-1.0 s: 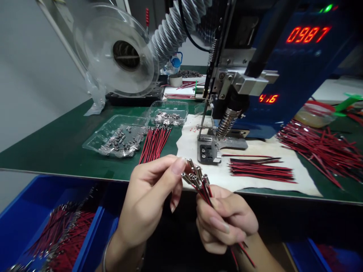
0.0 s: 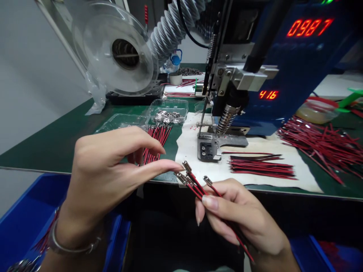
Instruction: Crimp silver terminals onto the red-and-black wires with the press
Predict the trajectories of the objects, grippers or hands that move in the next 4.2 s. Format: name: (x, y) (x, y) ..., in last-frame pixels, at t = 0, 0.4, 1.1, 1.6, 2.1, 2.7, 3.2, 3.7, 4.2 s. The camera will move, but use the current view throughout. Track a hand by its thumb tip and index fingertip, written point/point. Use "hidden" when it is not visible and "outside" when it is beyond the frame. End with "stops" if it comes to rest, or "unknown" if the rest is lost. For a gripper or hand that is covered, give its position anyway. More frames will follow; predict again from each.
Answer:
bunch of red-and-black wires with silver terminals: (203, 193) (217, 179) (206, 175) (205, 184) (209, 184) (208, 180) (210, 174) (208, 167) (154, 151)
left hand: (174, 159)/(161, 155) (173, 152)/(175, 155) (200, 168)/(201, 165) (198, 167)/(200, 169) (198, 164)/(199, 166) (195, 164)/(202, 172) (184, 158)/(197, 166) (201, 182)/(210, 170) (161, 130)/(163, 144)
right hand: (203, 198)/(196, 224) (220, 189)/(223, 216) (210, 178)/(213, 197) (204, 173)/(198, 198) (206, 172)/(194, 190) (209, 175)/(201, 197) (205, 185)/(206, 204) (203, 174)/(196, 185) (192, 166)/(173, 166)

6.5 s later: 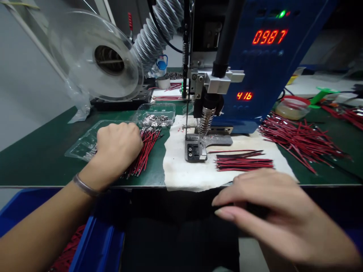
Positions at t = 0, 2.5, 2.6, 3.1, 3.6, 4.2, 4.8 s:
left hand: (136, 132)/(130, 141) (172, 141)/(169, 140) (194, 144)/(194, 143) (196, 134)/(192, 137) unknown
right hand: (224, 210)/(219, 210) (219, 146)/(216, 148) (219, 145)/(215, 145) (211, 143)/(209, 142) stops

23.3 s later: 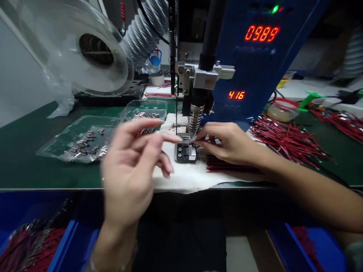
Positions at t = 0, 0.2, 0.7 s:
left hand: (166, 133)/(168, 129) (179, 131)/(178, 129) (186, 140)/(185, 138)

